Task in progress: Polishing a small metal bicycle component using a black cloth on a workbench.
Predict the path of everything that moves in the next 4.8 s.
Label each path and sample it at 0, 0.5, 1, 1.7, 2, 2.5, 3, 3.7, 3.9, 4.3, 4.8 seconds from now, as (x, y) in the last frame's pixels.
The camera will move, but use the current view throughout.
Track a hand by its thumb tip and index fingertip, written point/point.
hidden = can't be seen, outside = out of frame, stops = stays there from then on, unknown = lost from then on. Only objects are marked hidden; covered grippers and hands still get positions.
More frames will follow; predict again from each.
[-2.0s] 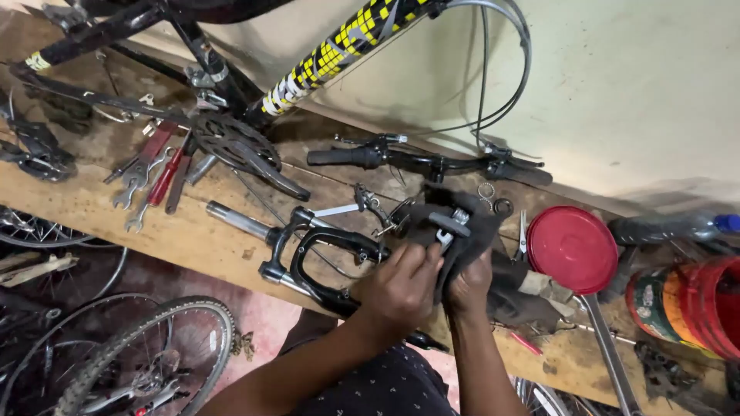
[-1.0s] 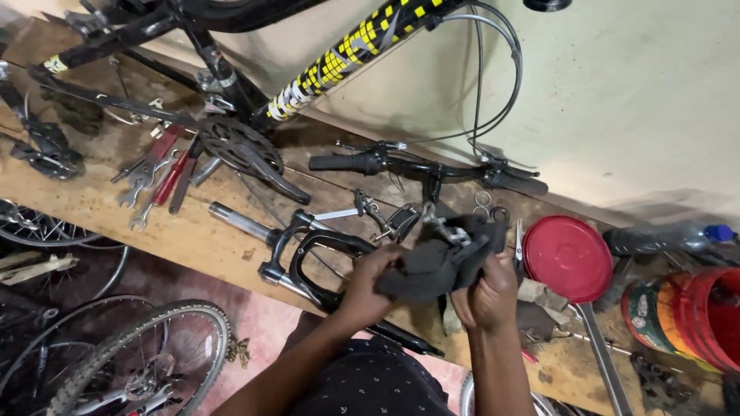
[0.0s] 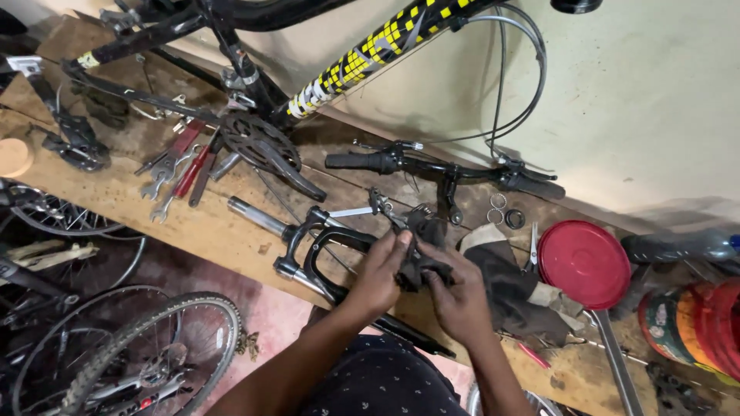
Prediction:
black cloth: (423, 254) (424, 251) (428, 253) (422, 255) (434, 249) (426, 257) (424, 257) (429, 247) (445, 250) (437, 262) (422, 251)
small metal brake arm with pad: hidden hidden (413, 218) (427, 215) (432, 214) (446, 223) (449, 221) (453, 218) (443, 212) (435, 216) (426, 218)
left hand: (406, 233)/(430, 236) (414, 229)/(440, 237) (423, 243)/(427, 242) (383, 213)/(416, 231) (416, 225)/(426, 238) (404, 238)/(420, 254) (400, 225)/(415, 225) (407, 255)/(419, 213) (450, 246)/(444, 203) (427, 236)/(435, 208) (414, 230)/(427, 232)
right hand: (427, 268)/(417, 245) (434, 296)/(416, 259) (435, 290)/(421, 237) (413, 283)/(410, 266) (444, 252)/(446, 242) (441, 261)/(453, 251) (455, 255)/(452, 258) (473, 254)/(481, 243) (465, 275)/(464, 245) (435, 278)/(446, 254) (439, 271)/(463, 249)

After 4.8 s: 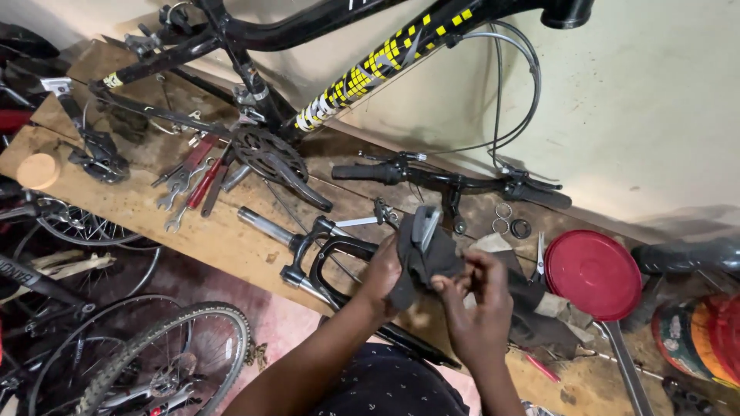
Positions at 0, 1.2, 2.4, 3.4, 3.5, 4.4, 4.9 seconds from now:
black cloth: (423, 259) (437, 288) (465, 274) (450, 258) (432, 259) (452, 248) (484, 263)
small metal brake arm with pad: (427, 226) (437, 247) (464, 256) (446, 246) (439, 241) (434, 234) (389, 239)
left hand: (416, 238)/(429, 240) (423, 249)/(436, 234) (467, 273)/(454, 283) (457, 271)/(440, 280) (450, 259)/(434, 284) (442, 240)/(439, 254) (365, 206)/(389, 214)
right hand: (439, 278)/(463, 257) (448, 261)/(447, 251) (480, 251)/(484, 250) (457, 247)/(456, 250) (458, 248)/(446, 258) (450, 245)/(452, 244) (516, 260)/(512, 266)

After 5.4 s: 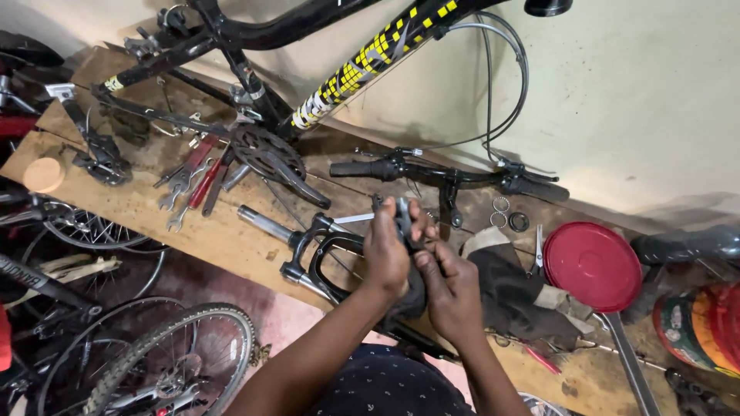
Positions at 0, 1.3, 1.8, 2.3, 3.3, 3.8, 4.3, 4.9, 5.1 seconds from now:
black cloth: (413, 283) (464, 237) (476, 256) (422, 272) (489, 282) (464, 288) (462, 285) (473, 270) (463, 274)
small metal brake arm with pad: (404, 220) (445, 273) (420, 249) (418, 256) (430, 235) (453, 239) (453, 241) (453, 252) (455, 248)
left hand: (386, 200)/(417, 218) (444, 237)/(448, 269) (410, 211)/(435, 234) (418, 227)/(432, 228) (448, 249)/(438, 214) (453, 243)/(469, 227) (450, 247)/(461, 226) (449, 258)/(458, 248) (449, 251)/(453, 244)
right hand: (419, 255)/(416, 262) (490, 184)/(481, 189) (502, 233)/(527, 202) (434, 245)/(423, 238) (515, 261)/(509, 244) (464, 250)/(464, 249) (464, 249)/(469, 253) (474, 250)/(466, 249) (470, 254)/(461, 252)

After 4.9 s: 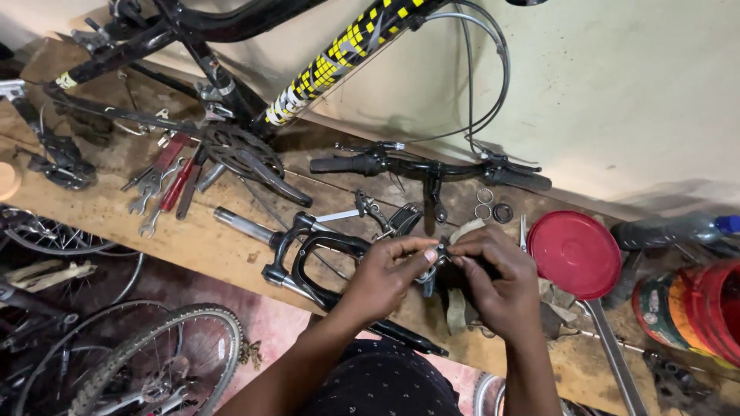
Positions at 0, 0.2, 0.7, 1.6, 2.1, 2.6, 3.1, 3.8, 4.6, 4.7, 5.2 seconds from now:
black cloth: (456, 277) (445, 281) (454, 279) (435, 290) (445, 305) (455, 303) (461, 295) (447, 307) (449, 299) (442, 304) (444, 294)
small metal brake arm with pad: (435, 259) (437, 253) (426, 274) (417, 282) (433, 272) (424, 265) (430, 264) (432, 266) (427, 263) (427, 265) (421, 262)
left hand: (430, 265)/(440, 253) (431, 256)/(435, 248) (430, 287)/(439, 264) (425, 285)/(419, 244) (448, 289)/(432, 245) (438, 277)/(434, 245) (438, 276)/(431, 252) (434, 278)/(434, 254) (426, 269)/(428, 254) (427, 273)/(426, 256) (427, 269)/(424, 246)
right hand: (455, 256)/(447, 256) (452, 260)/(443, 259) (451, 264)/(439, 260) (428, 277)/(425, 257) (475, 238)/(461, 253) (473, 269)/(465, 264) (451, 268)/(458, 270) (455, 266)/(469, 269) (443, 272)/(445, 270) (451, 269)/(453, 266) (440, 273)/(440, 269)

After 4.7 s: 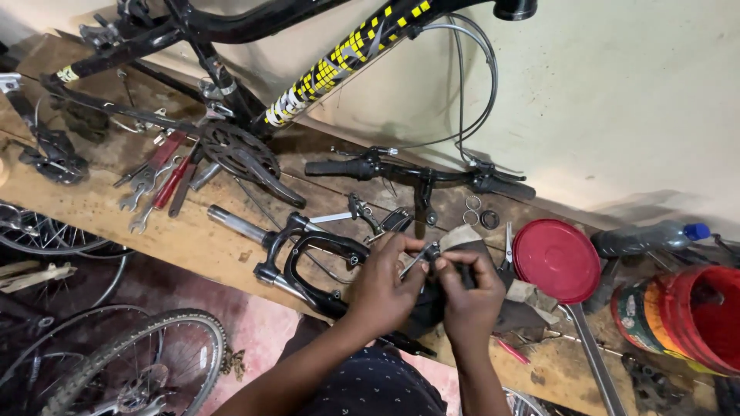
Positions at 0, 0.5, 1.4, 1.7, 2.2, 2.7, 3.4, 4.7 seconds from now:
black cloth: (435, 296) (437, 284) (422, 299) (429, 285) (423, 295) (425, 308) (443, 293) (451, 271)
right hand: (444, 262)/(445, 259) (434, 263)/(433, 260) (436, 267)/(435, 254) (432, 263)/(439, 254) (439, 259)/(431, 269) (436, 259)/(430, 271) (489, 252)/(487, 243) (487, 226)/(459, 220)

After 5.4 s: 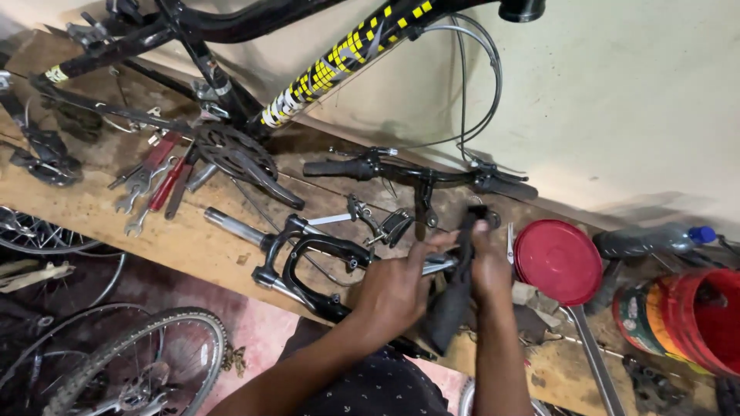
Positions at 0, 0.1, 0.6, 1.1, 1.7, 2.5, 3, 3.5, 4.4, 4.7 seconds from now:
black cloth: (453, 289) (470, 276) (423, 267) (419, 267) (417, 250) (440, 260) (451, 250) (427, 257) (450, 246) (407, 254)
small metal brake arm with pad: (438, 263) (440, 263) (434, 251) (429, 239) (428, 251) (426, 268) (428, 238) (422, 236) (412, 233) hidden
left hand: (428, 282)/(428, 259) (428, 280)/(430, 254) (405, 280)/(416, 225) (415, 266)/(423, 237) (422, 274)/(414, 286) (413, 285)/(414, 279) (424, 241)/(440, 238) (429, 231)/(445, 220) (398, 202)/(433, 210) (403, 219)/(427, 225)
right hand: (470, 216)/(467, 234) (467, 221)/(467, 228) (441, 276)/(419, 248) (430, 270)/(418, 255) (435, 249)/(426, 228) (468, 234)/(460, 234) (467, 238)/(467, 232) (437, 239)/(436, 244) (465, 230)/(467, 227) (412, 252)/(411, 259)

